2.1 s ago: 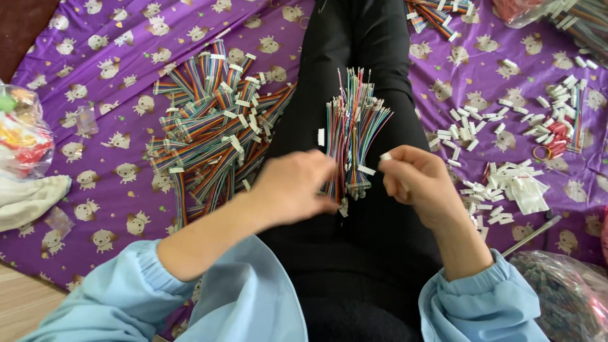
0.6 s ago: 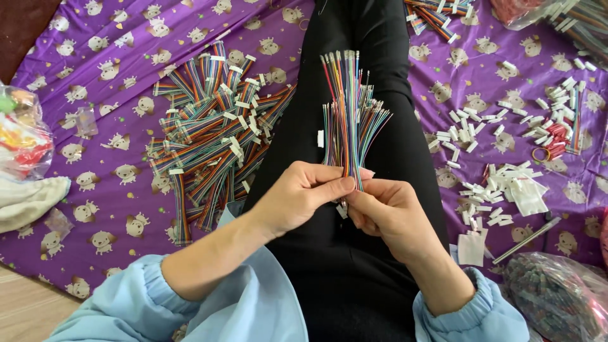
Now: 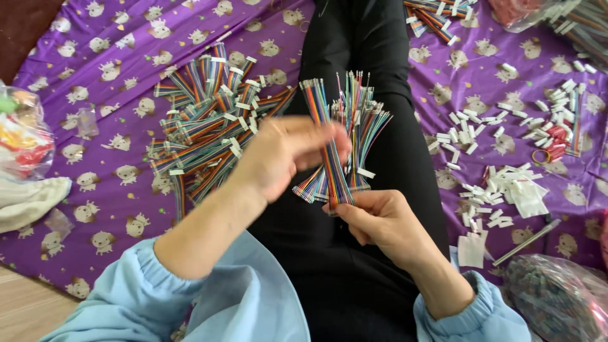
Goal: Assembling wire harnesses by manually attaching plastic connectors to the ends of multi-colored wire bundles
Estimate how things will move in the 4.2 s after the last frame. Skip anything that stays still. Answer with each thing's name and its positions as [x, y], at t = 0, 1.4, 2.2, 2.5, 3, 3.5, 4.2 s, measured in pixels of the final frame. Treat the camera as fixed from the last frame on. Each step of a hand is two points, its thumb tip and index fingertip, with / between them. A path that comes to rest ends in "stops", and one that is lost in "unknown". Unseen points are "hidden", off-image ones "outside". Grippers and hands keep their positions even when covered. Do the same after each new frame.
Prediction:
rainbow ribbon wire bundle: [328, 144] [323, 185] [307, 188] [311, 197] [315, 204] [330, 209] [327, 211]
left hand: [338, 124]/[346, 137] [367, 173]/[367, 173] [346, 167]/[348, 171] [349, 183]/[350, 184] [352, 193]/[354, 193] [364, 203]/[369, 200] [359, 212]/[365, 210]
right hand: [337, 206]/[343, 227] [379, 145]/[362, 151] [378, 166]/[359, 146] [365, 173]/[353, 165] [377, 181]/[369, 169] [364, 175]/[358, 172] [363, 191]/[353, 174]

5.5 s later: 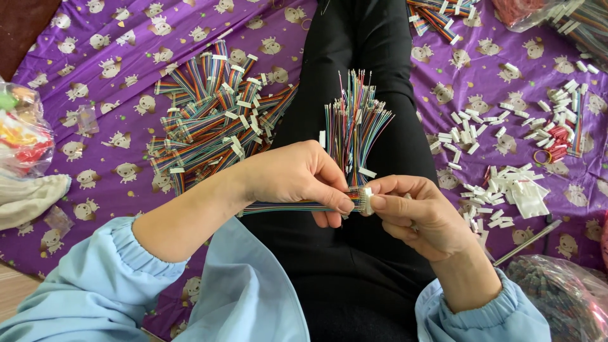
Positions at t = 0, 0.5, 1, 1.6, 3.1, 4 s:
rainbow ribbon wire bundle: [302, 206] [298, 207] [293, 208] [288, 210] [310, 202] [308, 200]
small white plastic connector: [368, 199] [362, 200] [356, 198] [348, 202] [366, 193] [366, 193]
handful of white plastic connectors: [406, 198] [402, 199] [393, 196] [385, 204] [402, 196] [403, 196]
left hand: [352, 211]/[352, 211] [347, 213]/[348, 213] [344, 212]/[344, 214] [341, 214]/[340, 216] [344, 186]/[347, 197] [340, 182]/[334, 199]
right hand: [372, 204]/[364, 195] [364, 204]/[359, 196] [358, 200]/[357, 196] [346, 207]/[348, 199] [368, 197]/[368, 192] [366, 197]/[366, 190]

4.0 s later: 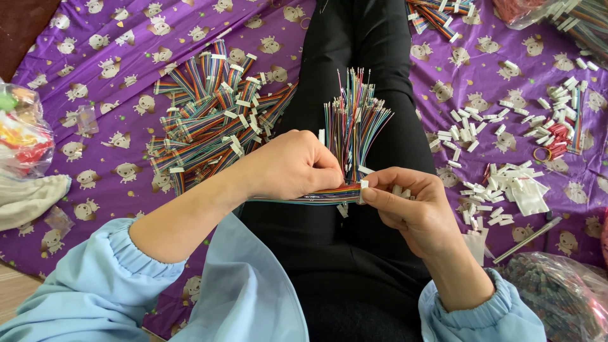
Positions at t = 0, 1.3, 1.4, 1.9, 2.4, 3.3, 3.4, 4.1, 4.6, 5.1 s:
rainbow ribbon wire bundle: [306, 198] [309, 188] [308, 188] [209, 180] stops
rainbow ribbon wire bundle: hidden hidden hidden [333, 150] [334, 151] [343, 138] [344, 131] [323, 129] [314, 137] [313, 140]
small white plastic connector: [364, 190] [358, 181] [355, 181] [226, 157] stops
handful of white plastic connectors: [402, 193] [392, 192] [388, 193] hidden hidden hidden [379, 199] hidden hidden hidden
left hand: [338, 179]/[333, 197] [341, 184]/[325, 195] [343, 185]/[329, 196] [323, 202]/[304, 182] [326, 169]/[318, 173] [336, 171]/[343, 186] [346, 194]/[356, 186] [346, 187]/[363, 170] [331, 139]/[343, 139] [289, 86]/[307, 84]
right hand: [365, 195]/[365, 188] [355, 184]/[357, 182] [353, 185]/[354, 182] [349, 190]/[347, 200] [341, 190]/[335, 183] [343, 186]/[347, 201] [342, 194]/[346, 207] [337, 193]/[342, 213] [341, 196]/[340, 202] [341, 198]/[338, 200]

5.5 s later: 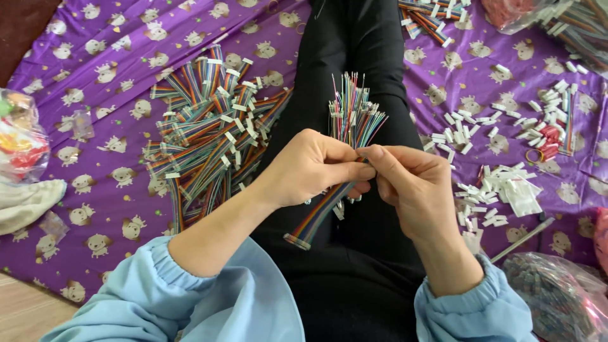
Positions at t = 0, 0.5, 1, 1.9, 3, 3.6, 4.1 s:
rainbow ribbon wire bundle: [326, 202] [326, 205] [312, 194] [311, 209] [284, 204] stops
small white plastic connector: hidden hidden hidden [352, 178] [354, 196] stops
handful of white plastic connectors: hidden hidden [386, 194] [382, 213] [388, 216] [386, 219] [386, 220]
left hand: [372, 177]/[368, 179] [372, 180]/[367, 183] [357, 166]/[357, 171] [356, 199]/[356, 200] [337, 211]/[334, 212] stops
right hand: [373, 146]/[361, 148] [370, 147]/[365, 148] [375, 174]/[364, 155] [359, 187]/[346, 180] [358, 203]/[349, 189] [357, 204]/[348, 190] [356, 206]/[346, 193]

